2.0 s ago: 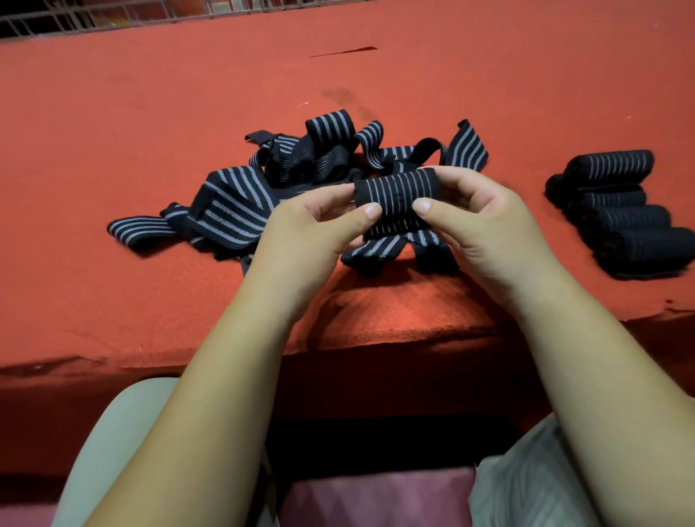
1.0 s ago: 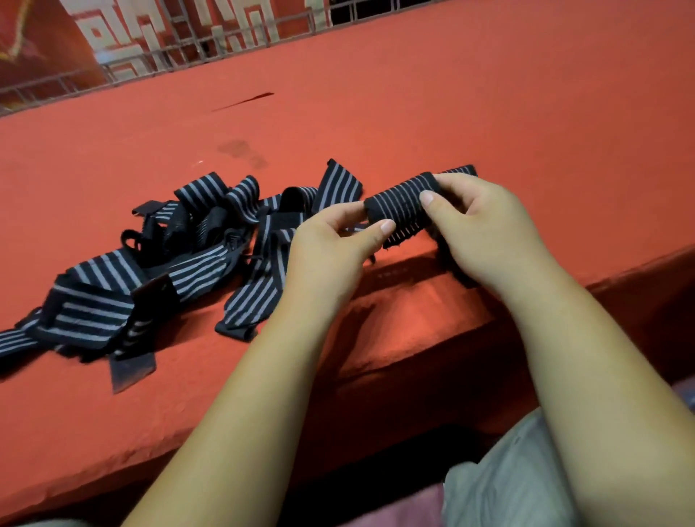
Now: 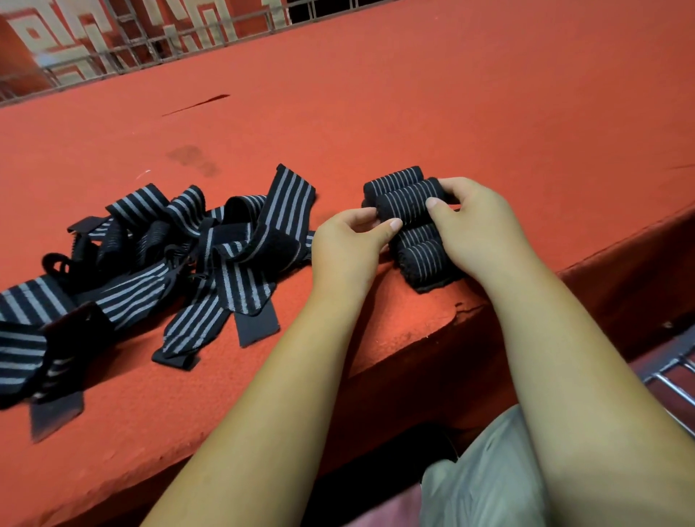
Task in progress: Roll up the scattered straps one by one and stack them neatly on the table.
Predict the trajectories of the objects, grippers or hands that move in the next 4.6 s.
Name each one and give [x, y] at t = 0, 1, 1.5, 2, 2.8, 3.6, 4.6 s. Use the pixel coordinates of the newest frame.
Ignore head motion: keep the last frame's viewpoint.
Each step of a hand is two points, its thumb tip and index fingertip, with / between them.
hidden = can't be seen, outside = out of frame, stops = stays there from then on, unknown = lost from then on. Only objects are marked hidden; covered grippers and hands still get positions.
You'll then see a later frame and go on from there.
black pinstriped strap: [132, 248] [132, 248] [132, 248] [132, 248] [106, 250] outside [159, 263]
left hand: [396, 225]/[385, 213] [103, 304]/[111, 295] outside outside outside [47, 297]/[1, 251] [41, 288]/[39, 279]
right hand: [436, 198]/[426, 185] [220, 229]/[209, 228] [94, 259]/[78, 260] [19, 334]/outside [121, 270]/[111, 252] outside [188, 230]/[201, 237]

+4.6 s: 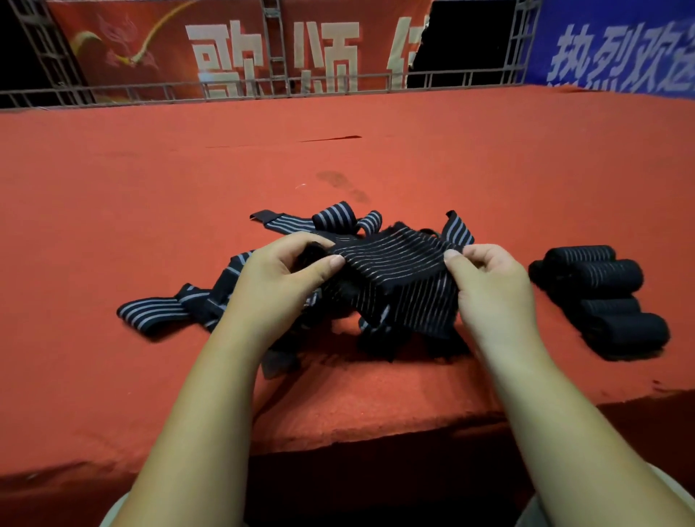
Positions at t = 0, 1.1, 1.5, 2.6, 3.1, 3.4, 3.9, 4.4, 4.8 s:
black pinstriped strap: [396, 266] [369, 251] [360, 248] [315, 225] [372, 223] [418, 270] [435, 329] [451, 317] [461, 350]
left hand: [336, 261]/[337, 254] [332, 240]/[344, 250] [312, 233]/[322, 244] [310, 221]/[268, 163] outside outside [399, 43]/[409, 56] [418, 55]/[423, 61] [501, 46]/[531, 81]
right hand: [447, 249]/[448, 256] [404, 273]/[405, 232] [416, 268]/[417, 271] [438, 260]/[457, 233] [516, 143]/[489, 110] outside [505, 145]/[497, 167] [574, 180]/[544, 224] [662, 83]/[633, 113]

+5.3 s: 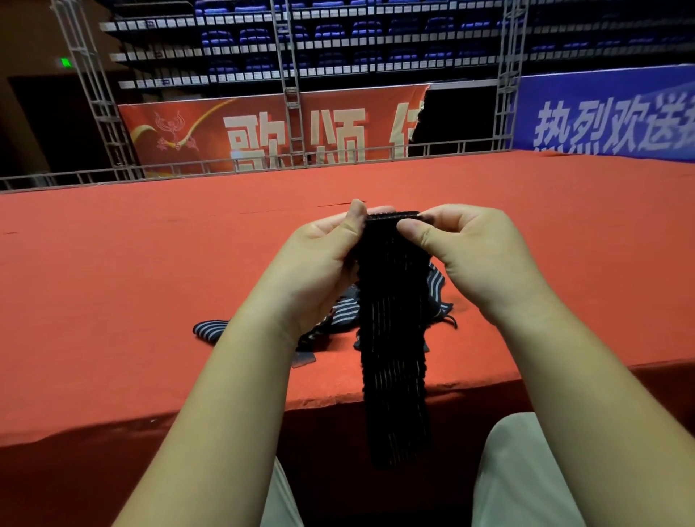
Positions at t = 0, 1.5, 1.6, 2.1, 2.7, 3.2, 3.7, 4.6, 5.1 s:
black pinstriped strap: [393, 321] [375, 340] [373, 342] [369, 338] [370, 345] [372, 346] [375, 348] [377, 348] [378, 342]
left hand: [359, 208]/[389, 217] [349, 274]/[353, 276] [347, 280]/[350, 277] [349, 295]/[355, 292] [356, 300]/[357, 292] [359, 313]/[359, 302] [367, 306]/[365, 299] [361, 303]/[364, 305] [357, 297]/[361, 298]
right hand: [406, 225]/[408, 235] [390, 274]/[390, 296] [385, 281]/[382, 294] [380, 297]/[372, 290] [376, 295]/[371, 293] [382, 306]/[374, 296] [385, 308]/[379, 295] stops

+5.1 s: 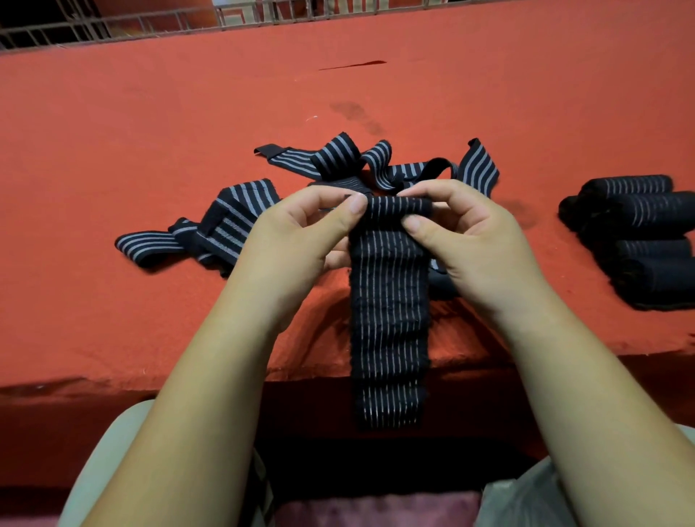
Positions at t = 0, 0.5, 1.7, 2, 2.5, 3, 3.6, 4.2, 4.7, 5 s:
black pinstriped strap: [390, 288] [393, 292] [392, 287] [392, 288] [391, 282] [390, 278] [396, 270] stops
left hand: [355, 205]/[363, 207] [360, 220]/[364, 203] [357, 212]/[359, 216] [362, 219]/[364, 211] [360, 221]/[363, 218] [360, 226]/[358, 209] [358, 223]/[360, 210] [369, 196]/[338, 266] [362, 213]/[365, 211] [358, 224]/[358, 207]
right hand: [409, 226]/[402, 202] [414, 213]/[404, 201] [408, 216]/[398, 201] [412, 210]/[400, 204] [407, 226]/[403, 204] [406, 228]/[403, 197] [421, 218]/[413, 200] [419, 219]/[403, 197] [418, 219]/[405, 189] [418, 213]/[398, 209]

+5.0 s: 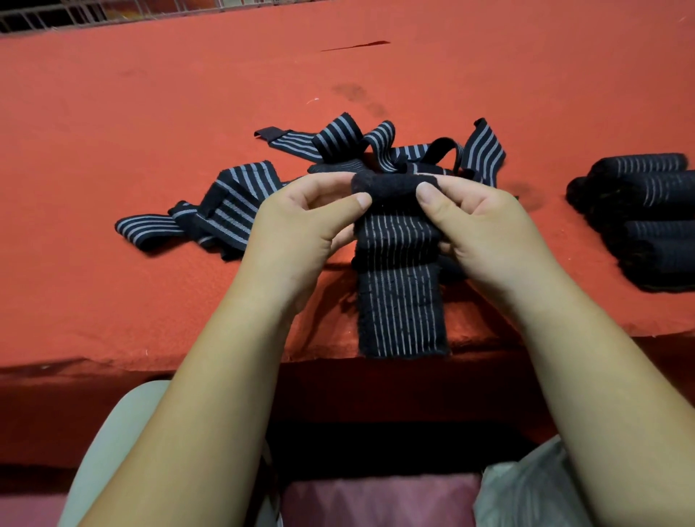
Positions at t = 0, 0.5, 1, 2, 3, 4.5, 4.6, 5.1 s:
black pinstriped strap: [400, 248] [399, 244] [413, 226] [391, 228] [399, 222] [399, 217] stops
left hand: [360, 203]/[360, 186] [371, 225]/[383, 199] [388, 231]/[409, 209] [376, 203]/[370, 180] [364, 205]/[375, 184] [375, 218]/[367, 186] [377, 214]/[374, 197] [366, 207]/[368, 196]
right hand: [422, 192]/[401, 188] [425, 201]/[419, 164] [432, 198]/[438, 156] [425, 185]/[415, 167] [430, 207]/[425, 173] [436, 195]/[424, 181] [437, 196]/[429, 176] [432, 209]/[420, 185]

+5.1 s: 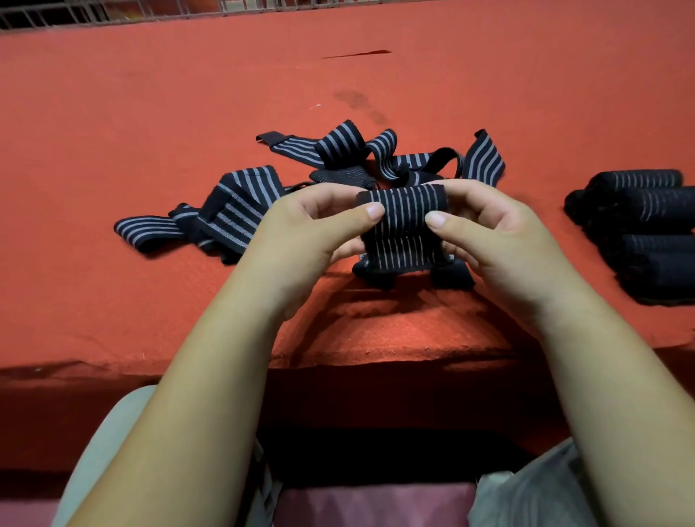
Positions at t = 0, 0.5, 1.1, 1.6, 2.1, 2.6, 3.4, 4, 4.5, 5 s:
black pinstriped strap: [403, 219] [407, 218] [488, 217] [663, 207] [680, 226] stops
black pinstriped strap: [342, 176] [342, 176] [342, 176] [342, 176] [342, 176] [342, 176] [342, 176] [351, 178] [355, 146] [372, 127]
left hand: [370, 214]/[372, 203] [377, 224]/[380, 207] [451, 230]/[469, 207] [620, 219]/[612, 205] [651, 235]/[641, 226] [591, 232]/[594, 232] [329, 155]/[339, 150] [336, 179]/[322, 179] [339, 137]/[338, 137] [363, 50]/[368, 52]
right hand: [436, 217]/[424, 194] [439, 218]/[426, 193] [526, 208]/[512, 198] outside outside outside [447, 162]/[435, 167] [399, 163]/[386, 170] [402, 160]/[391, 156] [418, 91]/[410, 93]

